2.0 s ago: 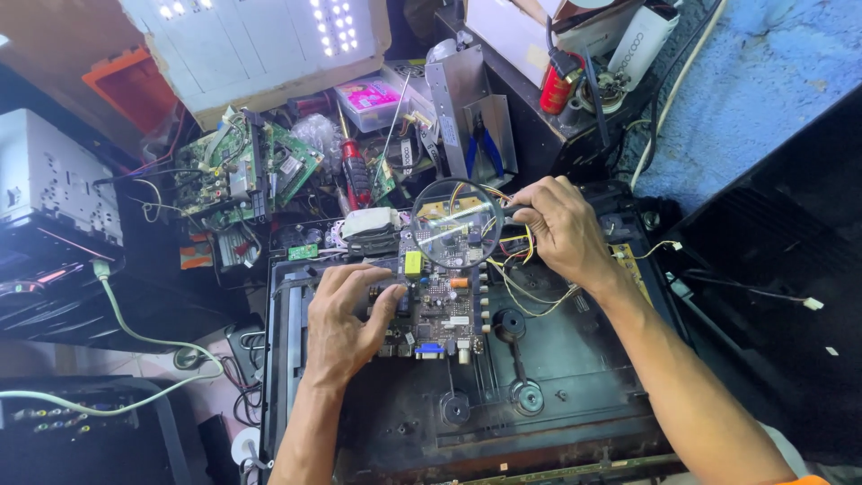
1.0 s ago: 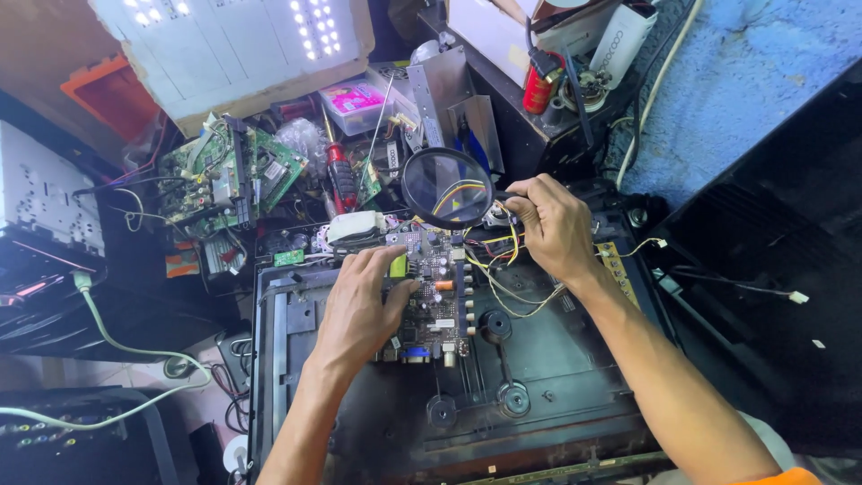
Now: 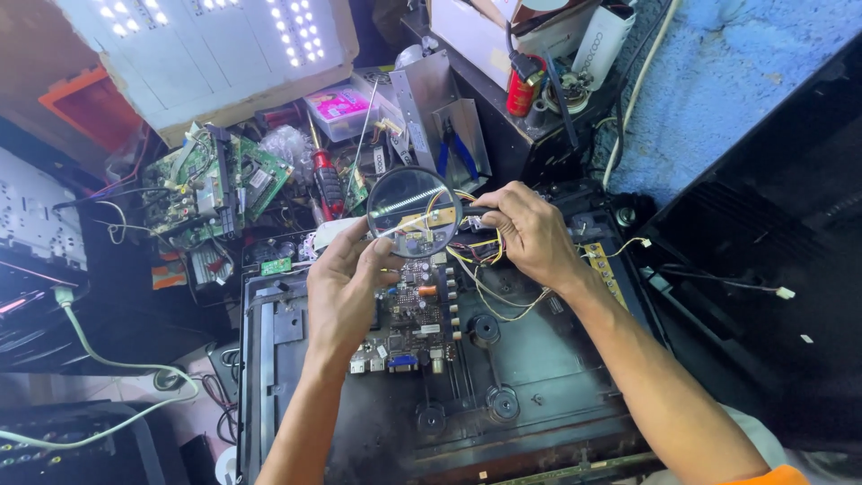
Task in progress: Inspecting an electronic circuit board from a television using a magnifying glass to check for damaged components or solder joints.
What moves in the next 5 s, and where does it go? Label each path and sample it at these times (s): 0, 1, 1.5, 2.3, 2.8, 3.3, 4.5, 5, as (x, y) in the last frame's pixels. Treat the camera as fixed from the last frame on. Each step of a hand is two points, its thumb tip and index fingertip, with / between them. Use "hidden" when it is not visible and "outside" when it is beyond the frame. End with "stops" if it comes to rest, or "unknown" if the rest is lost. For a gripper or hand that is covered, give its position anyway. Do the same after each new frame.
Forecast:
black magnifying glass: (415, 212) (453, 255) (535, 322) stops
TV circuit board with yellow transformer: (393, 306) (393, 306) (393, 306) (393, 306) (390, 299) (391, 297) (320, 273) (378, 228)
left hand: (386, 243)/(374, 219) (409, 269)/(410, 243) (498, 314)/(503, 293) (351, 287)/(352, 277) (367, 331)/(355, 290) (383, 319)/(364, 289) (306, 300)/(283, 274) (371, 253)/(345, 225)
right hand: (480, 211)/(476, 203) (544, 196)/(494, 192) (489, 238)/(470, 235) (472, 253)/(465, 231) (466, 264)/(461, 242) (484, 222)/(483, 222) (501, 207)/(490, 202) (557, 196)/(549, 194)

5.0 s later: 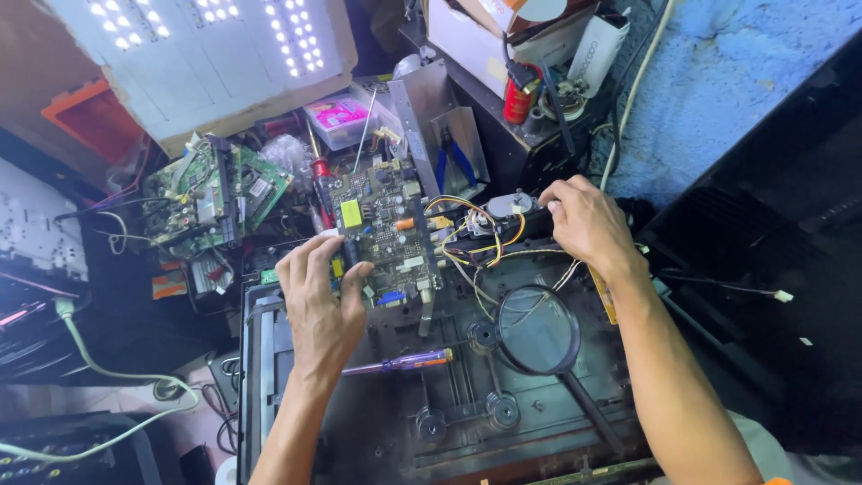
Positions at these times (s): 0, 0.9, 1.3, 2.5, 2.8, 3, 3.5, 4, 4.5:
TV circuit board with yellow transformer: (374, 240) (385, 258) (385, 257) (394, 253) (395, 255) (396, 256) (398, 257) (399, 257) (404, 263)
black plastic port bracket with holes: (539, 221) (546, 215) (562, 216) (478, 229) (469, 245) (464, 248) (463, 250) (465, 251) (464, 258)
left hand: (368, 264)/(342, 237) (375, 281)/(352, 253) (374, 280)/(352, 251) (381, 284)/(355, 251) (382, 285)/(356, 252) (383, 286)/(357, 255) (385, 288)/(359, 254) (385, 288)/(360, 255) (387, 286)/(369, 255)
right hand: (552, 205)/(545, 202) (555, 213)/(545, 200) (589, 205)/(575, 195) (486, 226)/(464, 199) (463, 250)/(450, 221) (463, 261)/(453, 224) (462, 272)/(448, 215) (467, 276)/(446, 208) (463, 267)/(448, 210)

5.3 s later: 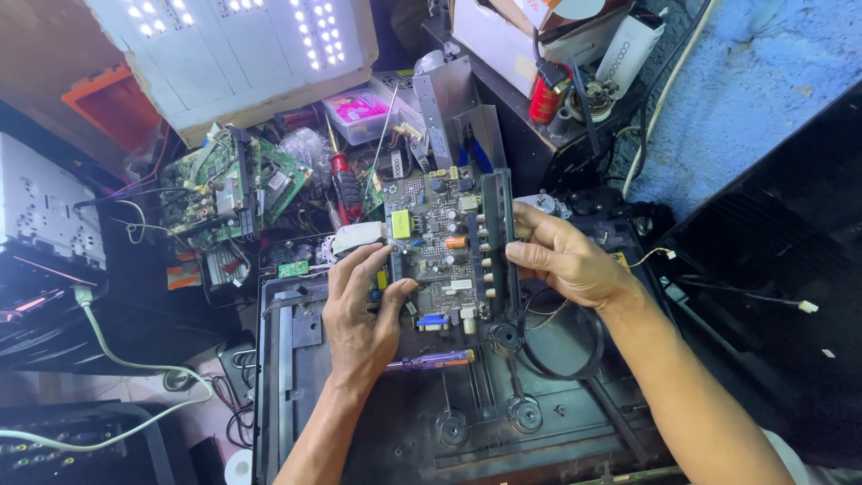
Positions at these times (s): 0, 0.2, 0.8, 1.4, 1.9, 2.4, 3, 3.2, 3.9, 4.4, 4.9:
black plastic port bracket with holes: (502, 242) (503, 241) (510, 237) (527, 237) (504, 231) (495, 239) (493, 247) (494, 249) (480, 264) stops
left hand: (409, 280)/(390, 247) (408, 280)/(388, 248) (405, 279)/(385, 246) (404, 278)/(382, 245) (401, 278)/(377, 245) (410, 281)/(386, 248) (413, 286)/(387, 250) (413, 287)/(387, 250) (421, 287)/(403, 248) (432, 292)/(407, 250) (428, 291)/(413, 252)
right hand: (506, 246)/(483, 211) (508, 243)/(483, 211) (522, 238)/(492, 203) (531, 241)/(488, 206) (507, 235)/(489, 201) (495, 239)/(482, 195) (494, 269)/(482, 204) (499, 278)/(487, 206) (498, 298)/(481, 213) stops

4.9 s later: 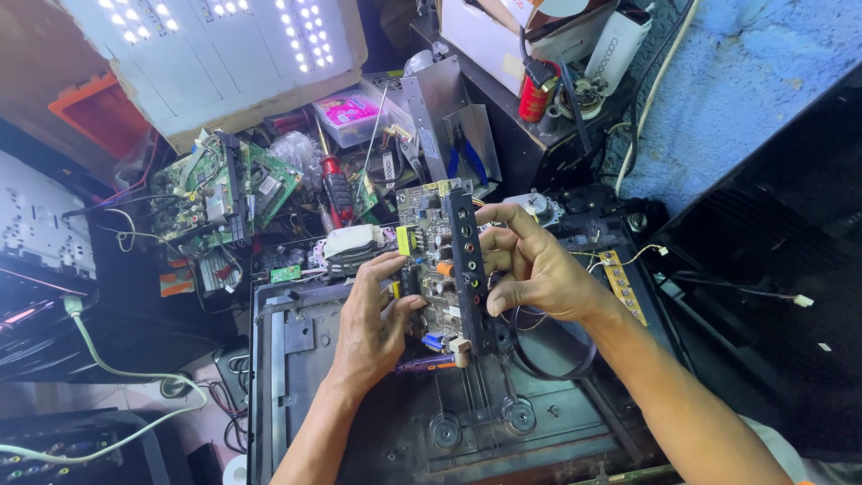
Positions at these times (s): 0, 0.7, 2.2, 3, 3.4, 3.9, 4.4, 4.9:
TV circuit board with yellow transformer: (427, 271) (429, 267) (415, 259) (356, 237) (363, 238) (319, 232) (388, 251) (399, 252)
black plastic port bracket with holes: (469, 269) (480, 264) (515, 211) (529, 188) (490, 206) (512, 195) (481, 224) (485, 226)
left hand: (418, 296)/(402, 258) (420, 294)/(399, 257) (407, 286)/(384, 252) (357, 273)/(326, 244) (364, 275)/(332, 246) (329, 275)/(308, 249) (384, 284)/(350, 249) (394, 286)/(363, 253)
right hand: (488, 306)/(473, 218) (483, 288)/(476, 209) (513, 237)/(499, 184) (540, 211)/(527, 169) (527, 266)/(486, 196) (531, 218)/(509, 194) (490, 255)/(479, 192) (491, 259)/(477, 208)

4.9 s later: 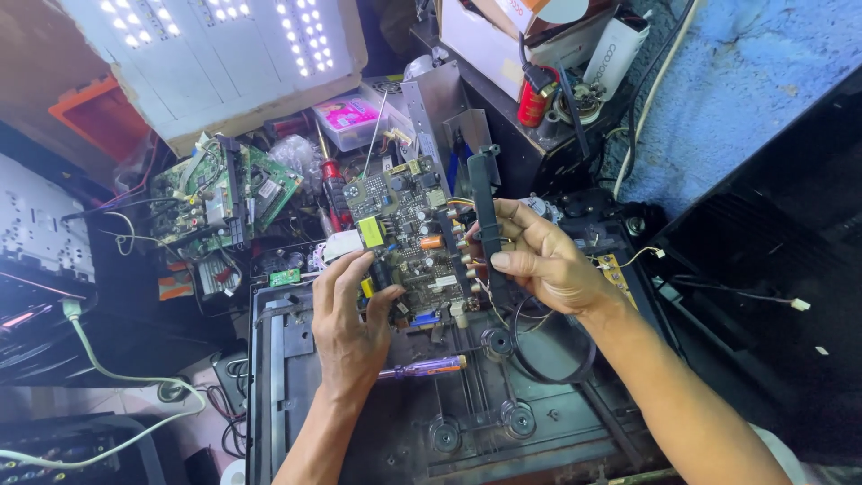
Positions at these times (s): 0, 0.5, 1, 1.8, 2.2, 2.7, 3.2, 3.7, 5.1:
TV circuit board with yellow transformer: (403, 252) (407, 254) (406, 254) (411, 256) (412, 260) (417, 265) (421, 263) (426, 261) (436, 258)
black plastic port bracket with holes: (488, 226) (479, 237) (470, 238) (464, 244) (462, 252) (463, 263) (479, 247) (482, 244) (496, 238)
left hand: (398, 286)/(367, 253) (400, 288)/(372, 256) (400, 286)/(370, 255) (404, 290)/(374, 260) (406, 293)/(377, 258) (406, 293)/(383, 255) (413, 295)/(383, 261) (418, 296)/(363, 256) (388, 285)/(382, 241)
right hand: (494, 259)/(480, 209) (491, 260)/(477, 215) (483, 263)/(470, 214) (480, 272)/(470, 238) (482, 279)/(471, 243) (476, 296)/(481, 187) (479, 290)/(485, 189) (478, 273)/(486, 185) (491, 228)/(479, 202)

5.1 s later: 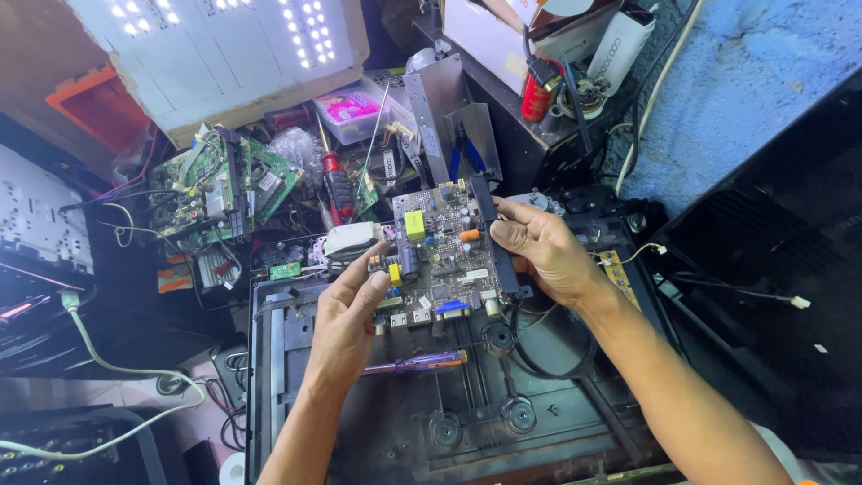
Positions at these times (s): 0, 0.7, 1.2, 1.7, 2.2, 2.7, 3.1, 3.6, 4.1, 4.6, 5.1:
TV circuit board with yellow transformer: (434, 256) (434, 241) (428, 254) (418, 247) (412, 241) (419, 245) (417, 245) (420, 246) (418, 245) (422, 248) (446, 281)
black plastic port bracket with holes: (494, 236) (495, 225) (475, 254) (494, 230) (499, 228) (495, 231) (483, 233) (486, 233) (489, 239) (489, 233) (521, 248)
left hand: (385, 282)/(379, 238) (383, 279)/(367, 231) (400, 279)/(389, 233) (378, 274)/(374, 246) (375, 271)/(372, 241) (378, 274)/(372, 243) (380, 274)/(372, 241) (393, 285)/(375, 246) (401, 294)/(365, 263) (404, 300)/(372, 274) (384, 296)/(377, 271)
right hand: (489, 225)/(478, 199) (491, 247)/(490, 183) (484, 286)/(480, 203) (486, 243)/(483, 200) (508, 219)/(478, 202) (502, 226)/(480, 189) (494, 246)/(488, 193) (495, 248)/(494, 189) (488, 257)/(479, 206) (486, 258)/(483, 210) (495, 276)/(497, 243)

